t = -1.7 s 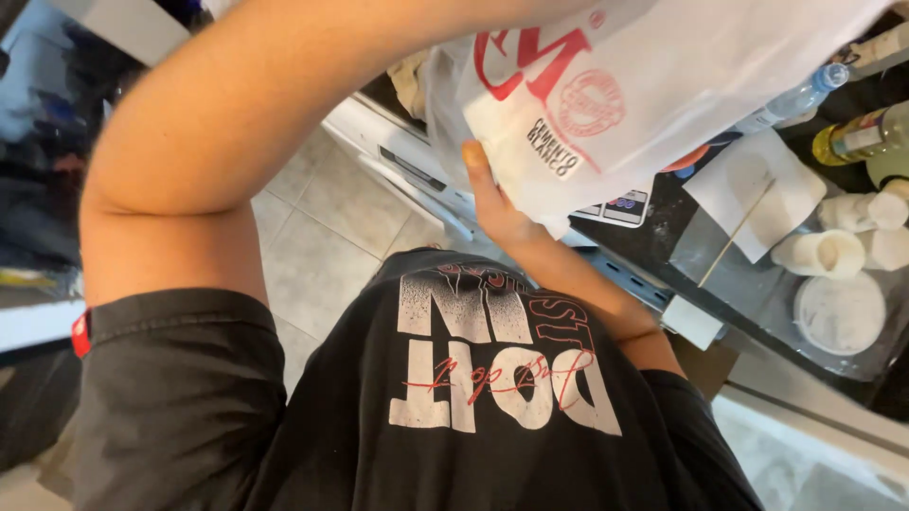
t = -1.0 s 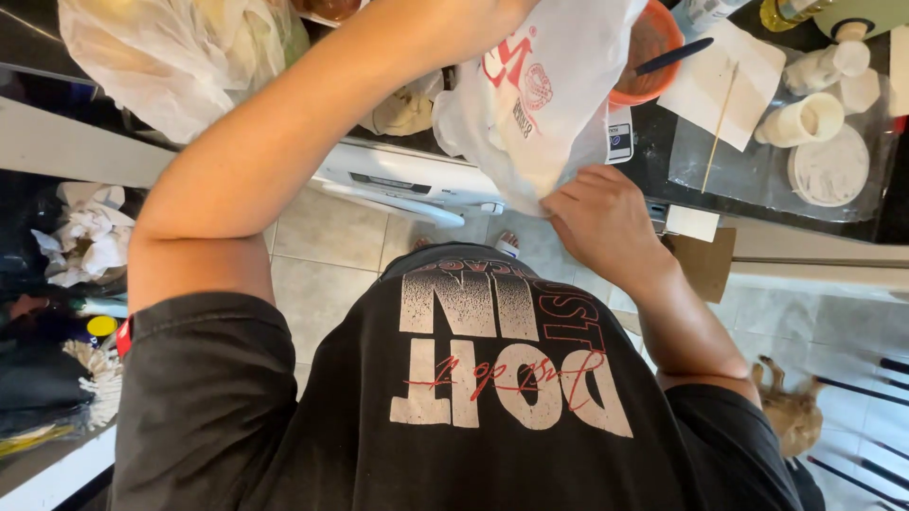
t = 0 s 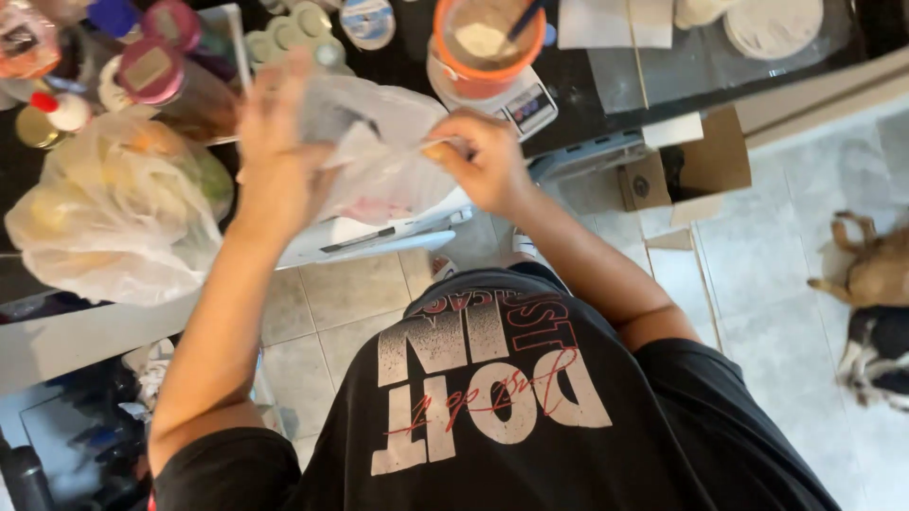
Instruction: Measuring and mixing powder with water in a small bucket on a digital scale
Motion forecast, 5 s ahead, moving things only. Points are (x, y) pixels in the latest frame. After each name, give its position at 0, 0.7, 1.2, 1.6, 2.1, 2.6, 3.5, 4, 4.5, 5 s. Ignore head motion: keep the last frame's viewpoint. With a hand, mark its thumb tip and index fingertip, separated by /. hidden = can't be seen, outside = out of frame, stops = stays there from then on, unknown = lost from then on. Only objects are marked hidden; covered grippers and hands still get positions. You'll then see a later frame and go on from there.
white plastic bag of cement: (372, 149) (345, 121) (342, 117) (347, 116) (355, 130) stops
left hand: (353, 151)/(332, 157) (273, 58)/(296, 47) (309, 91)/(320, 66) (300, 114)/(318, 87) (526, 133)/(544, 117) (694, 214)/(692, 220) (632, 243)/(634, 234) (644, 234)/(642, 228) stops
right hand: (426, 146)/(427, 141) (389, 133)/(392, 135) (428, 196)/(413, 176) (538, 207)/(530, 201) (663, 221)/(657, 218) (673, 220)/(672, 219) (640, 169)/(662, 179) (671, 180)/(672, 179) (645, 186)/(649, 181) (649, 181)/(662, 180)

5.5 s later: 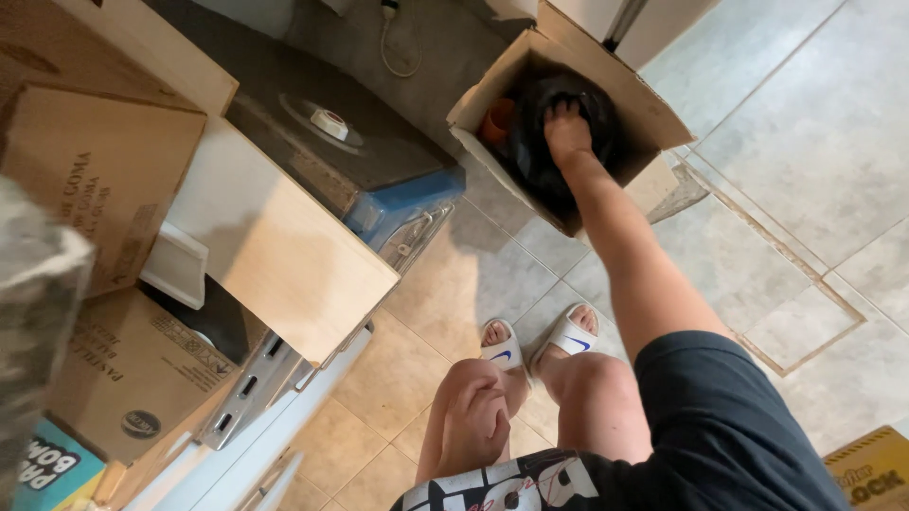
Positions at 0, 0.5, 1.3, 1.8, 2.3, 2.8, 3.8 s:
clear plastic cup of powder: hidden hidden (577, 146) outside hidden outside outside
left hand: (499, 410)/(502, 393) (494, 416)/(498, 397) (477, 477)/(477, 467) outside outside outside outside
right hand: (552, 113)/(554, 104) (545, 165)/(553, 151) (569, 168)/(597, 149) outside unknown

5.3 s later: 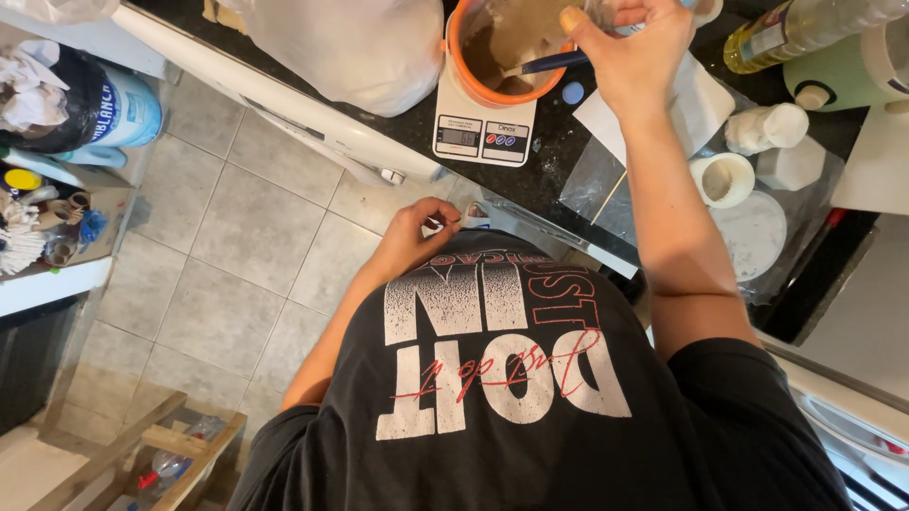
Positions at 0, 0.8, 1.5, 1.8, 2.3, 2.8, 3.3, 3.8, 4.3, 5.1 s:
small orange bucket: (507, 50) (507, 50) (507, 50) (507, 50) (507, 50) (507, 50) (507, 50) (507, 50) (523, 41) (555, 83)
blue-handled spoon: (547, 64) (547, 64) (547, 64) (547, 64) (547, 64) (547, 64) (547, 64) (547, 64) (537, 64) (566, 124)
clear plastic cup of powder: (575, 20) (608, 16) (713, 397) (651, 367) (617, 315) hidden hidden hidden hidden hidden
left hand: (455, 227)/(456, 220) (461, 230)/(460, 223) (557, 296)/(564, 291) (573, 311)/(578, 303) (515, 310)/(512, 307) (510, 317)/(507, 317) (532, 305)/(531, 296) (455, 204)/(456, 199) (500, 66)/(482, 93) (514, 99)/(499, 119)
right hand: (570, 16)/(606, 11) (641, 27)/(640, 14) (710, 418)/(713, 406) (649, 377)/(639, 373) (608, 315)/(608, 320) (555, 311)/(554, 312) (548, 303)/(544, 292) (590, 121)/(601, 106) (520, 54)/(528, 51) (546, 124)/(543, 107)

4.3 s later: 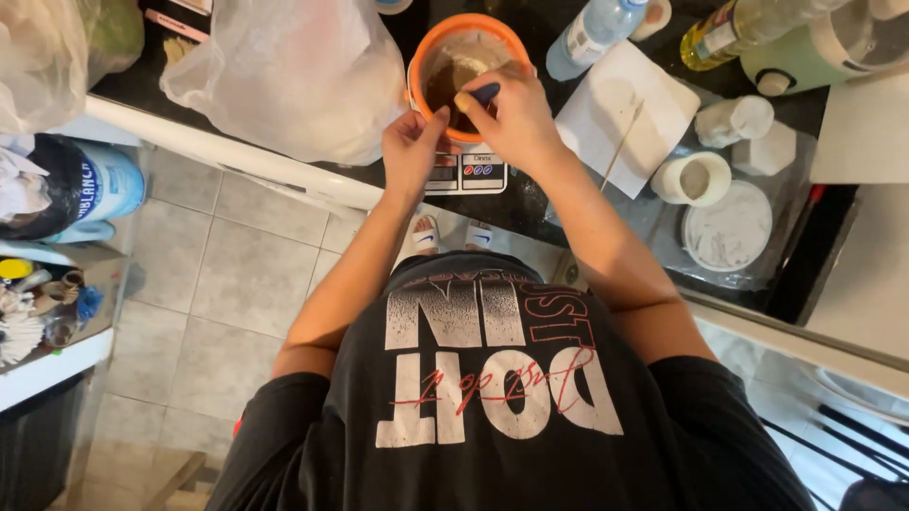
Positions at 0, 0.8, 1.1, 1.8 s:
small orange bucket: (466, 74) (502, 113) stops
blue-handled spoon: (483, 95) (519, 152) (527, 165) (530, 144)
left hand: (446, 103)/(433, 131) (463, 138)/(451, 157) (470, 145)/(453, 166) (470, 148)/(447, 172)
right hand: (463, 90)/(471, 85) (498, 157)/(492, 141) (511, 163)/(507, 152) (514, 134)/(514, 124)

